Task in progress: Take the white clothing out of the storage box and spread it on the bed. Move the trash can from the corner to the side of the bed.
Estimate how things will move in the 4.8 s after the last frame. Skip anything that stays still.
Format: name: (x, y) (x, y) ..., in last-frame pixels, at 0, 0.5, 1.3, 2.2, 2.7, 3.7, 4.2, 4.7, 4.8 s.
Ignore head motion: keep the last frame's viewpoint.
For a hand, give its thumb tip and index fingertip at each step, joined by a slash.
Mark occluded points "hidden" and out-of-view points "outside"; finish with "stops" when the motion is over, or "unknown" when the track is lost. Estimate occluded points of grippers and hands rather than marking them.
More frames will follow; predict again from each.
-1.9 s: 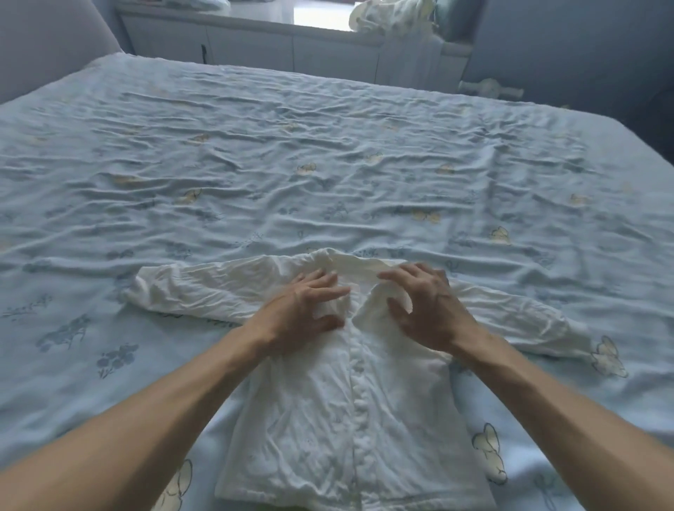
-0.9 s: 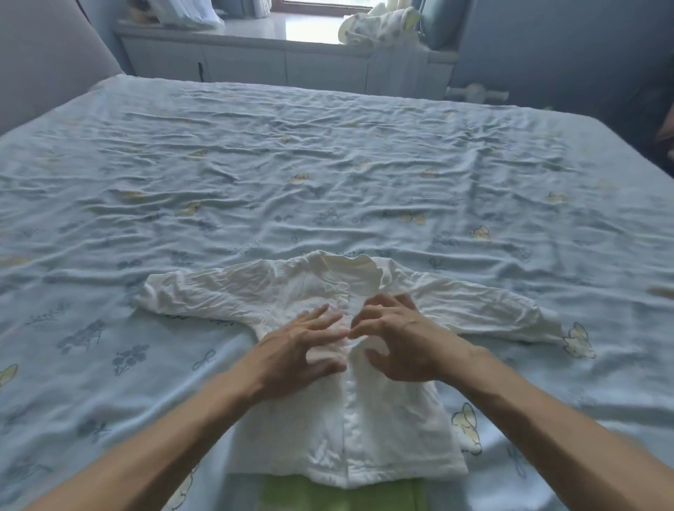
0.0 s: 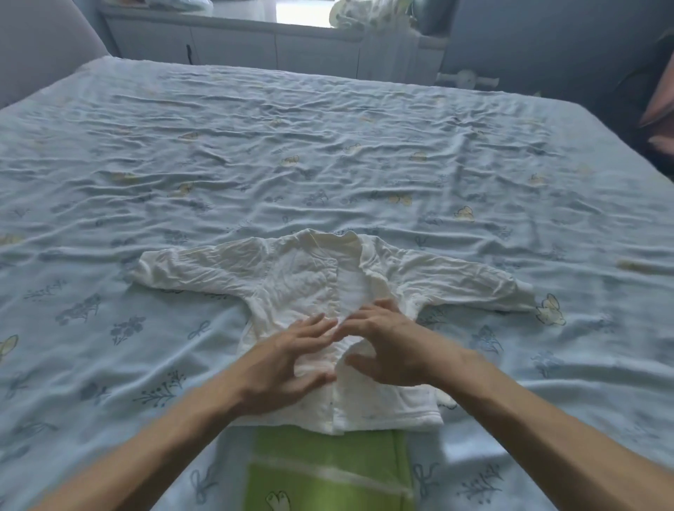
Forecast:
white baby shirt: (339, 321) (342, 324) (349, 325) (306, 331) (346, 325) stops
left hand: (336, 369)/(345, 323) (326, 391)/(333, 343) (362, 297)/(325, 277) (213, 297)/(217, 269) (214, 208)/(225, 176) unknown
right hand: (347, 352)/(330, 334) (412, 361)/(416, 367) (400, 311)/(395, 293) (356, 321)/(369, 285) (359, 234)/(376, 197) unknown

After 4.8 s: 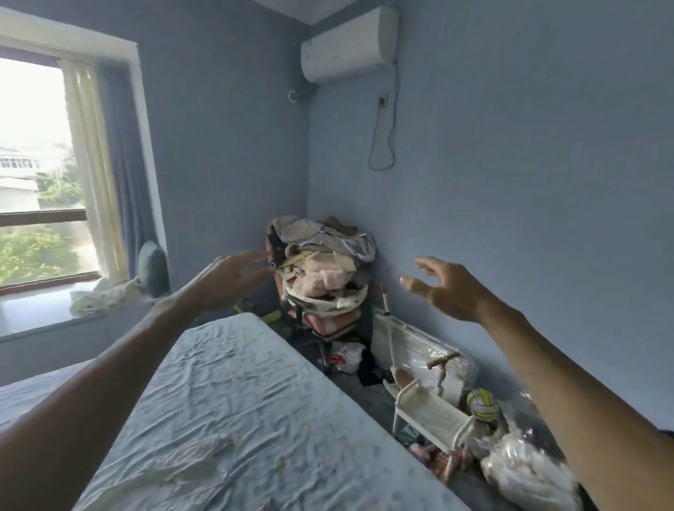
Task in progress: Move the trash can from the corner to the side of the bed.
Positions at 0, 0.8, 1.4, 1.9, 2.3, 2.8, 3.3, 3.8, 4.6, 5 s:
left hand: (277, 267)/(275, 256) outside outside outside unknown
right hand: (401, 281)/(413, 260) outside outside unknown

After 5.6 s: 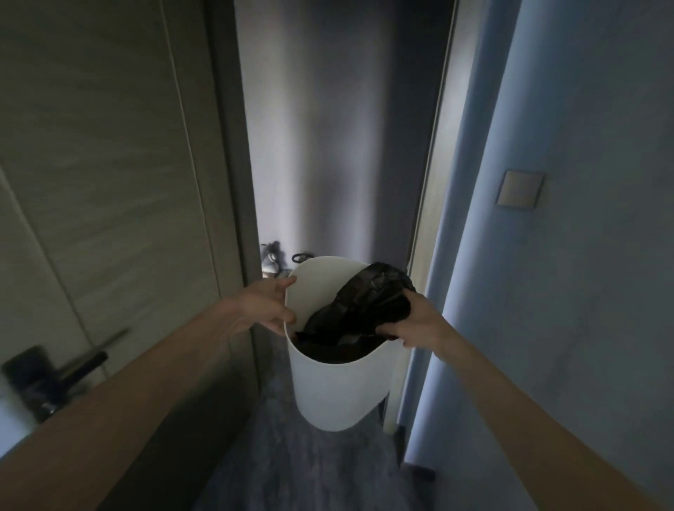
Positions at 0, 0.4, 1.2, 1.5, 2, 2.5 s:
white trash can with black liner: (343, 339) (295, 374) hidden hidden hidden outside
left hand: (293, 329)/(291, 281) (221, 389)/(196, 325) unknown
right hand: (378, 332)/(382, 301) (329, 355)/(320, 311) unknown

